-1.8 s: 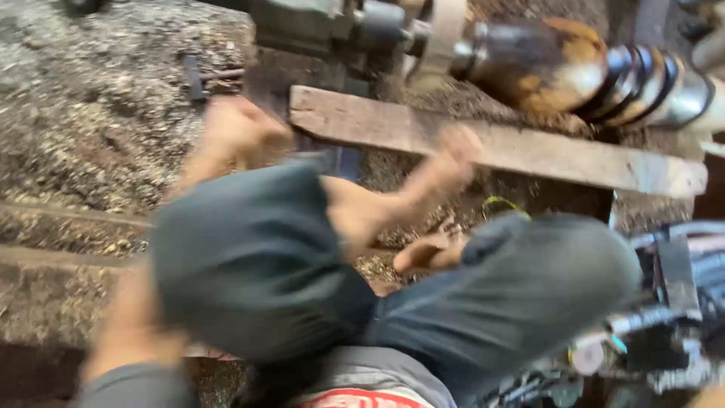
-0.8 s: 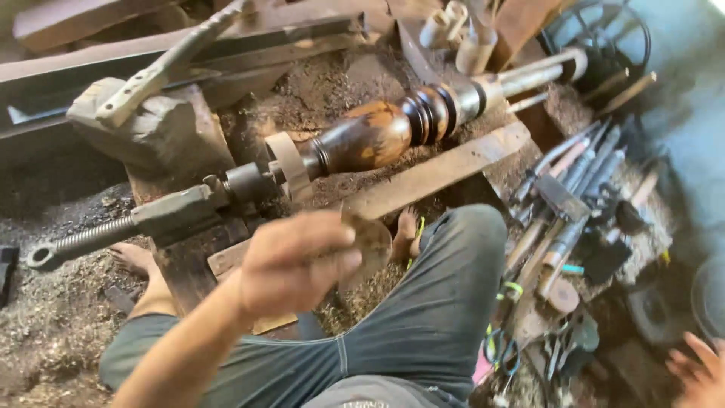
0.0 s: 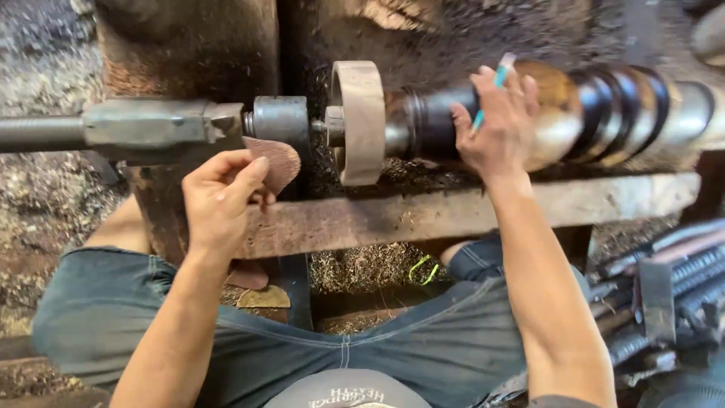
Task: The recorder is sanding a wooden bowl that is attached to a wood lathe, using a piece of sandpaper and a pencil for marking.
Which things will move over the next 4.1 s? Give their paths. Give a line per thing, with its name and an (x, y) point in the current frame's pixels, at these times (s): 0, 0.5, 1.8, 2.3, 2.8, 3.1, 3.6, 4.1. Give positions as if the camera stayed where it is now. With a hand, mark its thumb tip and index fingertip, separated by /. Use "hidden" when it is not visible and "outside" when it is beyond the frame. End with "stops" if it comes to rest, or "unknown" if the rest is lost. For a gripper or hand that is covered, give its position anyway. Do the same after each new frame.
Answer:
reddish-brown sandpaper cutout: (272, 164) (263, 159) (354, 143) stops
teal pencil: (491, 93) (454, 53) (404, 152) (404, 142) (409, 138) (413, 133) (455, 83) (408, 128)
dark turned wooden vase with pale bowl-shaped end: (532, 117) (483, 136) (478, 127) (478, 127) (478, 127) (478, 127) (450, 121) (464, 105)
left hand: (261, 161)/(262, 161) (254, 157)/(254, 156) (345, 138)/(336, 146) (334, 139)/(316, 113) (348, 160)/(342, 125) (346, 164)/(339, 132) (348, 156)/(346, 130) (343, 158)/(348, 137)
right hand: (452, 109)/(480, 73) (432, 58)/(441, 48) (369, 169)/(386, 139) (364, 170)/(384, 141) (375, 160)/(392, 139) (383, 154)/(404, 139) (442, 83)/(445, 77) (370, 150)/(390, 133)

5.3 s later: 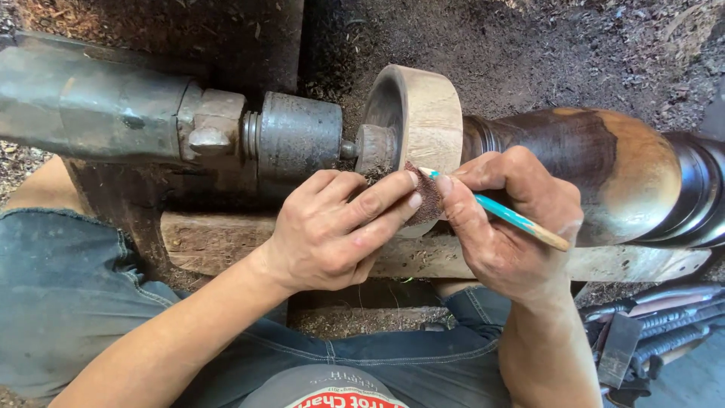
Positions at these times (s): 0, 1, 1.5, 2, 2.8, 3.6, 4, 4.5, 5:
reddish-brown sandpaper cutout: (421, 197) (428, 193) (428, 191) (429, 192) (428, 192) (428, 194) (428, 195) (429, 196) (352, 125)
teal pencil: (494, 209) (471, 283) (418, 293) (468, 282) (455, 287) (515, 253) (495, 236) (421, 300) (620, 159)
dark turned wooden vase with pale bowl-shaped end: (595, 172) (595, 172) (595, 172) (595, 172) (595, 172) (595, 172) (595, 172) (595, 172) (581, 177)
left hand: (378, 236)/(413, 195) (388, 229)/(417, 190) (394, 227)/(418, 189) (391, 229)/(418, 191) (394, 229)/(413, 191) (384, 231)/(419, 193) (383, 234)/(417, 192) (393, 231)/(420, 194) (336, 165)/(336, 110)
right hand: (446, 176)/(467, 187) (445, 245)/(465, 250) (408, 260)/(421, 270) (461, 248)/(480, 254) (426, 264)/(445, 271) (485, 206)/(504, 221) (457, 192)/(478, 209) (415, 256)/(429, 267) (602, 156)/(610, 137)

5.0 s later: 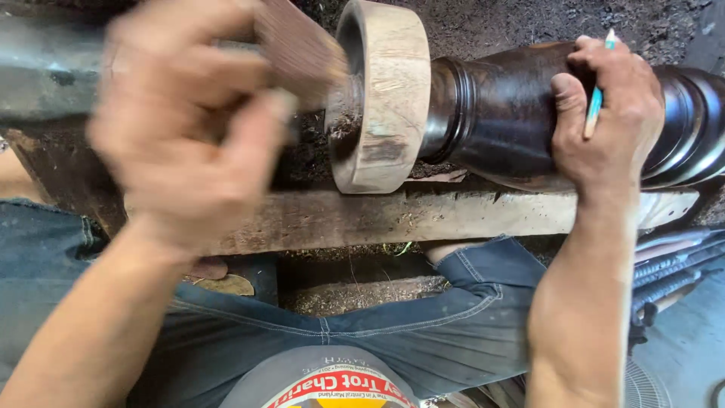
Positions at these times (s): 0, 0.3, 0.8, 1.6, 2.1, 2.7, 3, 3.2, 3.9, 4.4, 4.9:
reddish-brown sandpaper cutout: (300, 51) (277, 121) (428, 133) (409, 130) (411, 133) (408, 132) (403, 136) (400, 138) (395, 141) (400, 139) (402, 134)
teal pencil: (598, 88) (595, 118) (499, 163) (494, 175) (500, 174) (497, 180) (488, 180) (482, 182) (471, 196) (476, 195) (555, 159)
dark turned wooden vase with pale bowl-shaped end: (561, 117) (565, 123) (576, 115) stops
left hand: (291, 102)/(278, 31) (232, 90)/(231, 67) (419, 122)/(460, 85) (382, 135)/(382, 116) (382, 135)/(383, 123) (385, 131)/(385, 118) (380, 134)/(376, 100) (348, 130)/(341, 90) (396, 145)/(374, 128) (396, 143)/(374, 126) (395, 141)/(374, 112)
right hand: (580, 87)/(587, 67) (544, 102)/(567, 72) (434, 156)/(463, 147) (428, 152)/(479, 163) (428, 152)/(483, 160) (421, 151)/(479, 166) (417, 154)/(473, 168) (417, 156)/(467, 167) (410, 171)/(462, 175) (413, 173)/(465, 175) (556, 130)/(487, 109)

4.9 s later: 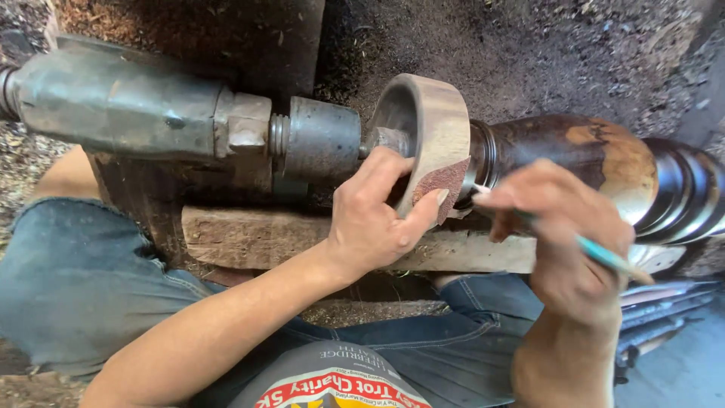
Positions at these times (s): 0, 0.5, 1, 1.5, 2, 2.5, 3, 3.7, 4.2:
reddish-brown sandpaper cutout: (441, 188) (422, 195) (431, 190) (427, 191) (421, 195) (444, 186) (445, 182) (446, 182) (428, 189)
teal pencil: (572, 238) (489, 188) (509, 168) (500, 179) (480, 186) (493, 284) (434, 265) (434, 266) (578, 293)
left hand: (434, 193)/(418, 167) (431, 197)/(410, 167) (433, 199)/(413, 169) (435, 198)/(415, 168) (433, 196)/(414, 167) (433, 182)/(406, 161) (425, 184)/(394, 179) (428, 184)/(398, 175) (423, 186)/(392, 183)
right hand: (575, 219)/(521, 188) (436, 179)/(456, 180) (457, 163)/(477, 166) (454, 164)/(472, 171) (426, 180)/(446, 183) (474, 242)/(495, 243) (411, 224)/(427, 231) (415, 227)/(430, 236) (584, 266)/(596, 248)

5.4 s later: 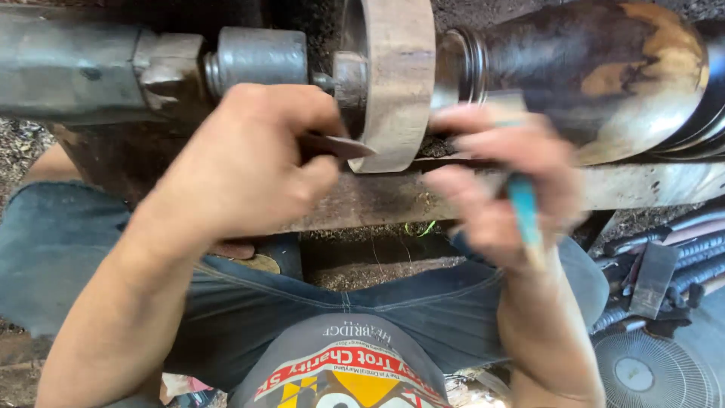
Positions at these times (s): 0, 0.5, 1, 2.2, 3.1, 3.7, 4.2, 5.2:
reddish-brown sandpaper cutout: (338, 146) (402, 113) (395, 116) (395, 112) stops
teal pencil: (522, 204) (499, 147) (507, 122) (502, 124) (520, 113) (504, 128) (473, 117) (491, 169)
left hand: (316, 157)/(328, 145) (386, 124)/(374, 123) (385, 122)/(369, 126) (386, 131)/(371, 99) (394, 133)/(378, 97) (389, 137)/(391, 103) stops
right hand: (460, 146)/(517, 122) (416, 123)/(477, 113) (413, 121)/(474, 97) (412, 123)/(470, 95) (430, 136)/(486, 96) (447, 95)/(468, 93) (422, 88)/(448, 95) (446, 128)/(470, 132)

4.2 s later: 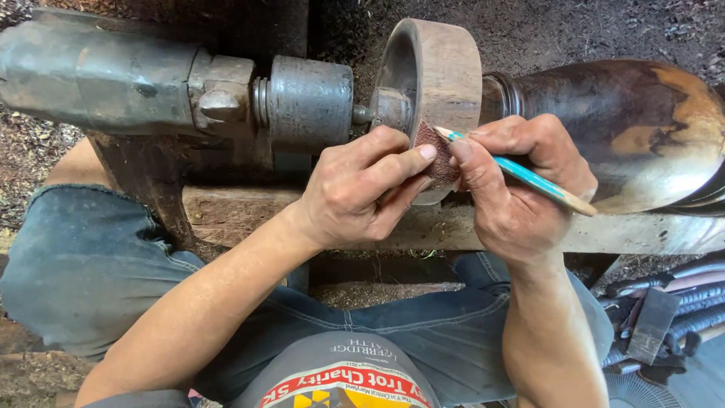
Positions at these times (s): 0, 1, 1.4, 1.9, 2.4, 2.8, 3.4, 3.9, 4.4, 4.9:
reddish-brown sandpaper cutout: (437, 159) (442, 155) (443, 157) (443, 155) (442, 155) (441, 156) (443, 156) (313, 66) (338, 113) (403, 176)
teal pencil: (515, 171) (524, 220) (529, 238) (477, 248) (515, 230) (506, 242) (473, 249) (674, 139) (655, 162) (646, 186)
dark turned wooden vase with pale bowl-shaped end: (629, 136) (629, 136) (629, 136) (629, 136) (629, 136) (629, 136) (629, 136) (630, 134) (629, 141) (632, 156)
left hand: (425, 177)/(432, 147) (429, 175)/(434, 148) (429, 174)/(431, 146) (432, 175)/(437, 148) (430, 173)/(435, 149) (430, 175)/(435, 152) (429, 175)/(437, 151) (290, 61)/(253, 43) (328, 102)/(313, 76) (415, 176)/(417, 143)
right hand: (467, 137)/(492, 147) (482, 174)/(506, 181) (481, 185)/(503, 194) (447, 216)/(465, 216) (487, 194)/(508, 195) (464, 200)/(483, 204) (442, 211)/(457, 215) (650, 119)/(654, 94) (627, 131)/(647, 123) (644, 153)/(683, 141)

